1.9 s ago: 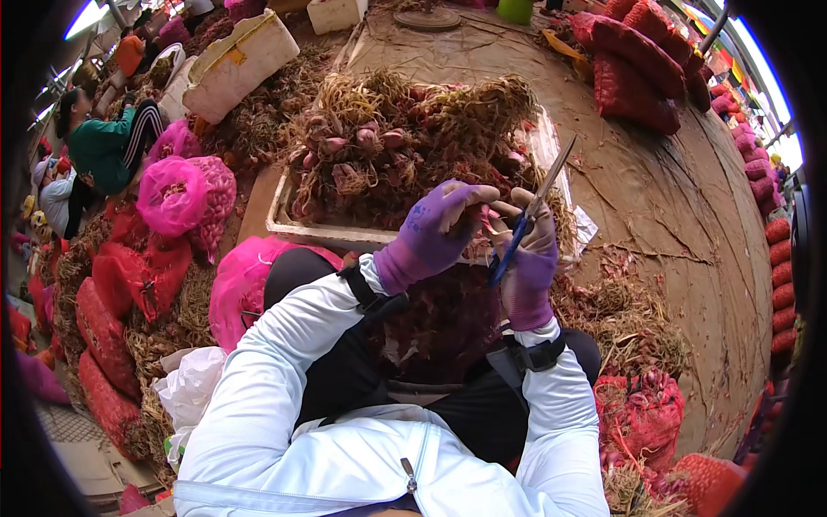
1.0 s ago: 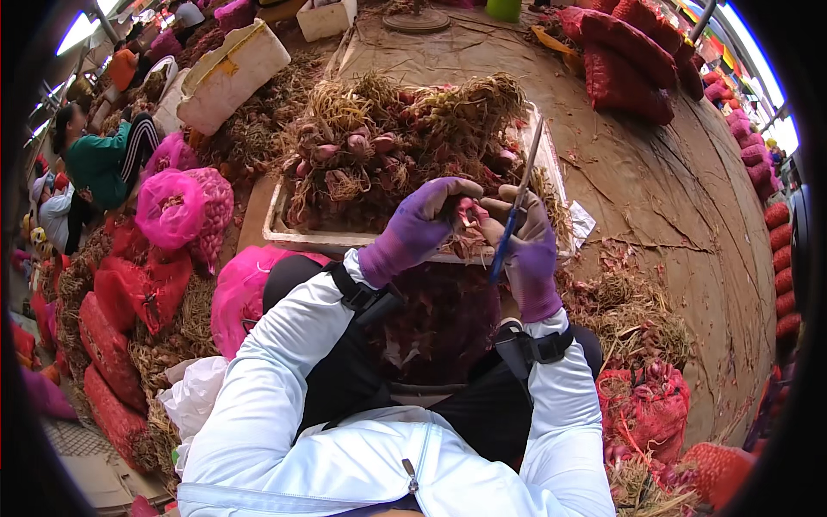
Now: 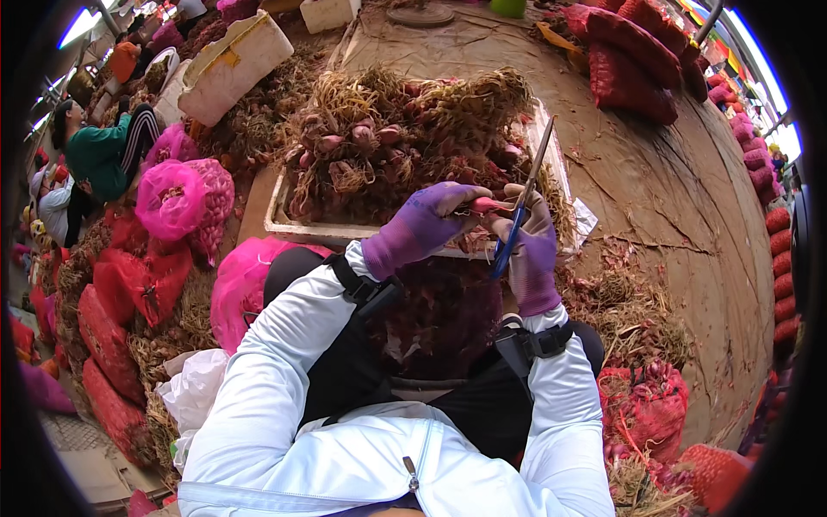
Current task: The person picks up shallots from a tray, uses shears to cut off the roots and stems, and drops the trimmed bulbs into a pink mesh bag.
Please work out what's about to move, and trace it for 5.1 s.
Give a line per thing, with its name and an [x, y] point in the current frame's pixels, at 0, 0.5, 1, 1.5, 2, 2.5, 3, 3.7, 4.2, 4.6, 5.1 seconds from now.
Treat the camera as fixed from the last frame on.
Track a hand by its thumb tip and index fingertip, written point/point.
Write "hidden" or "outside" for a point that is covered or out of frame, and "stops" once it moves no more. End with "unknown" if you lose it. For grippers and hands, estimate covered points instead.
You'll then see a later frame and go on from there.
blue-handled shears: [522, 202] [525, 208] [512, 206] [518, 208] [508, 212] [512, 206] [518, 205] [526, 214] [518, 209] [525, 217] [521, 216]
small pink shallot cluster: [483, 207] [491, 216] [469, 216] [490, 222] [466, 212] [473, 208] [478, 205] [495, 203] [478, 211] [497, 204] [492, 206]
left hand: [474, 223]/[488, 192] [474, 225]/[496, 201] [466, 200]/[476, 198] [475, 214]/[490, 205] [463, 208]/[474, 195] [472, 214]/[481, 190] [472, 209]/[483, 190] [472, 209]/[481, 182] [476, 222]/[487, 204] [482, 223]/[499, 203] [481, 228]/[493, 212]
right hand: [493, 220]/[509, 190] [500, 219]/[506, 199] [485, 218]/[498, 197] [496, 217]/[506, 198] [485, 217]/[492, 205] [482, 220]/[500, 198] [486, 219]/[500, 196] [505, 218]/[506, 199] [489, 222]/[500, 198] [508, 223]/[501, 205] [502, 220]/[496, 203]

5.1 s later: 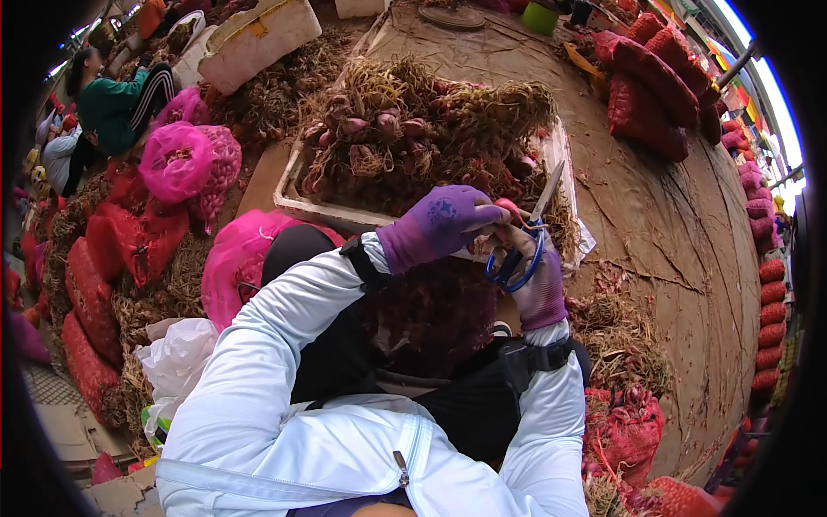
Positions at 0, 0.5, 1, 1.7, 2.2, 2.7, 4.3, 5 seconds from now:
blue-handled shears: [531, 226] [529, 225] [526, 225] [528, 222] [500, 213] [476, 240] [527, 215] [548, 215]
small pink shallot cluster: [505, 212] [504, 210] [494, 214] [494, 216] [473, 203] [453, 171] [479, 227] [460, 183]
left hand: [491, 232]/[506, 218] [480, 208]/[480, 195] [483, 229]/[475, 220] [454, 192]/[486, 140] [483, 209]/[484, 214] [461, 183]/[471, 173] [491, 249]/[513, 213] [476, 173]/[500, 169]
right hand: [513, 227]/[508, 210] [511, 223]/[509, 208] [497, 231]/[512, 213] [500, 230]/[511, 216] [476, 235]/[497, 207] [449, 260]/[470, 236] [498, 224]/[508, 208] [517, 225]/[525, 200]

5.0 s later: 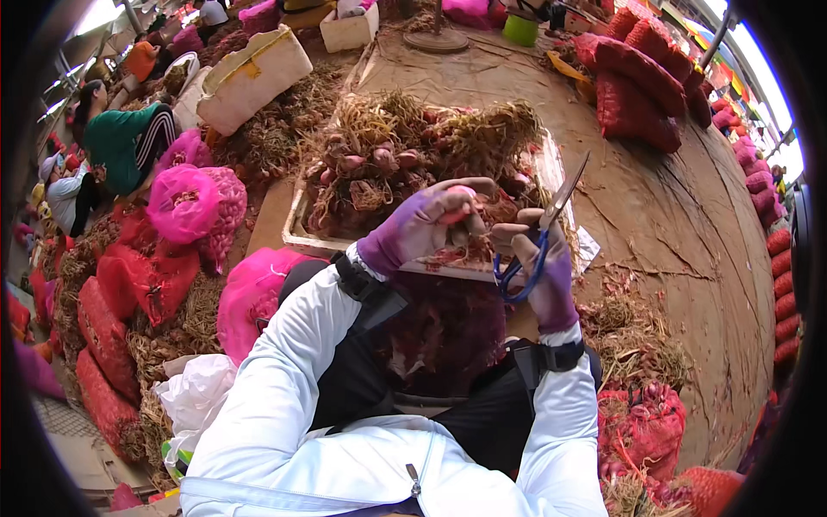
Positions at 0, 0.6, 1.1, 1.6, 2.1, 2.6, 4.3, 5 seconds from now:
blue-handled shears: [543, 227] [485, 250] [523, 229] [529, 236] [495, 241] [543, 237] [543, 191] [532, 194]
small pink shallot cluster: [456, 207] [456, 208] [467, 215] [498, 246] [474, 233] [454, 226] hidden hidden
shallot cluster with dry stems: hidden hidden hidden hidden hidden hidden [519, 180] [501, 207]
left hand: [470, 196]/[493, 189] [448, 187]/[482, 187] [464, 197]/[482, 192] [486, 257]/[512, 222] [469, 213]/[478, 217] [453, 210]/[471, 210] [525, 193]/[522, 183] [510, 197]/[506, 194]
right hand: [514, 241]/[520, 216] [456, 266]/[483, 232] [485, 242]/[501, 230] [517, 231]/[516, 226] [471, 260]/[497, 226] [523, 227]/[527, 217] [540, 202]/[552, 201] [530, 201]/[545, 203]

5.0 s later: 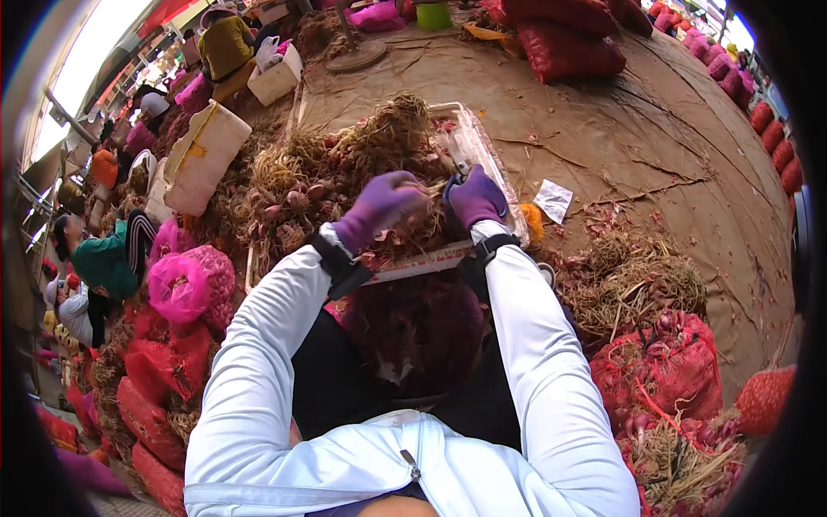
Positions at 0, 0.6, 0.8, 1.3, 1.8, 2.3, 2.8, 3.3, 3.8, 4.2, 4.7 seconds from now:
blue-handled shears: [459, 172] [412, 196] [425, 218] [438, 184] [445, 181] [444, 183] [432, 186] [427, 198] [433, 187] [441, 186] [431, 191]
shallot cluster with dry stems: [413, 200] [359, 182] [359, 183] [392, 198] [404, 209] [411, 216] [405, 218] [386, 194] [407, 211] [414, 212] [403, 214]
left hand: [416, 187]/[416, 186] [341, 171]/[359, 161] [338, 172]/[356, 167] [371, 192]/[397, 188] [406, 228]/[417, 197] [414, 233]/[400, 182] [395, 230]/[410, 189] [389, 210]/[395, 178] [415, 228]/[396, 173] [404, 226]/[410, 183] [396, 214]/[405, 185]
right hand: [458, 180]/[477, 175] [386, 205]/[408, 192] [400, 230]/[422, 216] [410, 202]/[422, 187] [419, 202]/[429, 181] [428, 207]/[432, 183] [412, 204]/[416, 186] [409, 224]/[413, 205] [409, 212]/[420, 187] [420, 210]/[427, 183] [409, 213]/[418, 186]

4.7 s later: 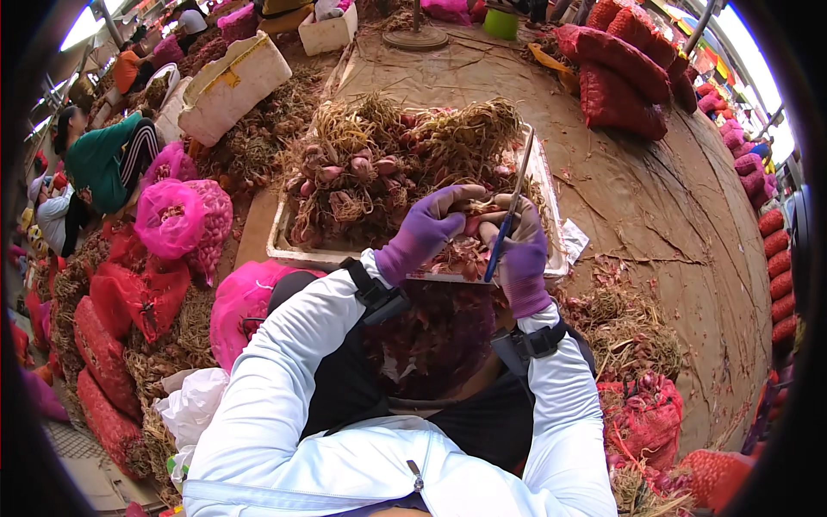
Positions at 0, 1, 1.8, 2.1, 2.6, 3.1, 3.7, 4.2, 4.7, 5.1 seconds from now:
blue-handled shears: [512, 209] [518, 211] [509, 211] [509, 213] [500, 225] [521, 214] [524, 212] [510, 209] [509, 211] [520, 212]
shallot cluster with dry stems: [474, 221] [484, 230] [469, 224] [476, 223] [477, 221] [474, 206] [485, 218] [488, 213] [485, 221] [492, 221]
left hand: [466, 219]/[482, 193] [483, 229]/[494, 205] [460, 202]/[478, 204] [464, 212]/[471, 207] [468, 218]/[484, 219] [463, 205]/[473, 215] [470, 221]/[486, 207] [474, 221]/[485, 207] [470, 213]/[475, 209] [473, 234]/[477, 215]
right hand: [484, 224]/[499, 199] [494, 226]/[505, 205] [483, 229]/[499, 199] [489, 222]/[501, 204] [481, 236]/[487, 211] [496, 222]/[513, 197] [496, 222]/[510, 203] [495, 214]/[499, 201] [493, 221]/[496, 203] [491, 221]/[508, 205]

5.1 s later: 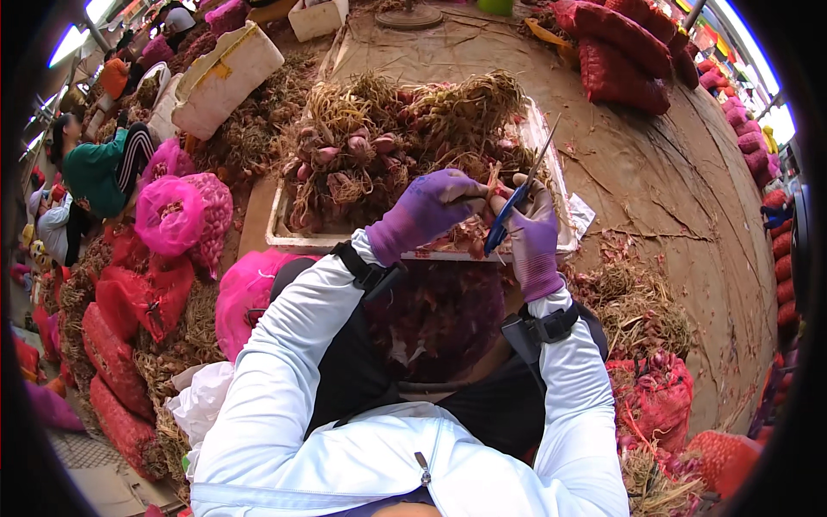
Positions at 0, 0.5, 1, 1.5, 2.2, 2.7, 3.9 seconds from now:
shallot cluster with dry stems: [498, 196] [493, 198] [501, 196] [497, 202] [500, 208] [497, 216] [485, 212]
left hand: [478, 211]/[481, 191] [477, 202]/[478, 192] [482, 214]/[486, 200] [479, 213]/[480, 206] [479, 226]/[492, 207] [472, 232]/[490, 212] [469, 227]/[470, 219]
right hand: [496, 197]/[513, 180] [501, 194]/[505, 183] [503, 196]/[523, 180] [507, 196]/[514, 183] [513, 206]/[506, 182] [506, 212]/[510, 183] [493, 208]/[507, 192]

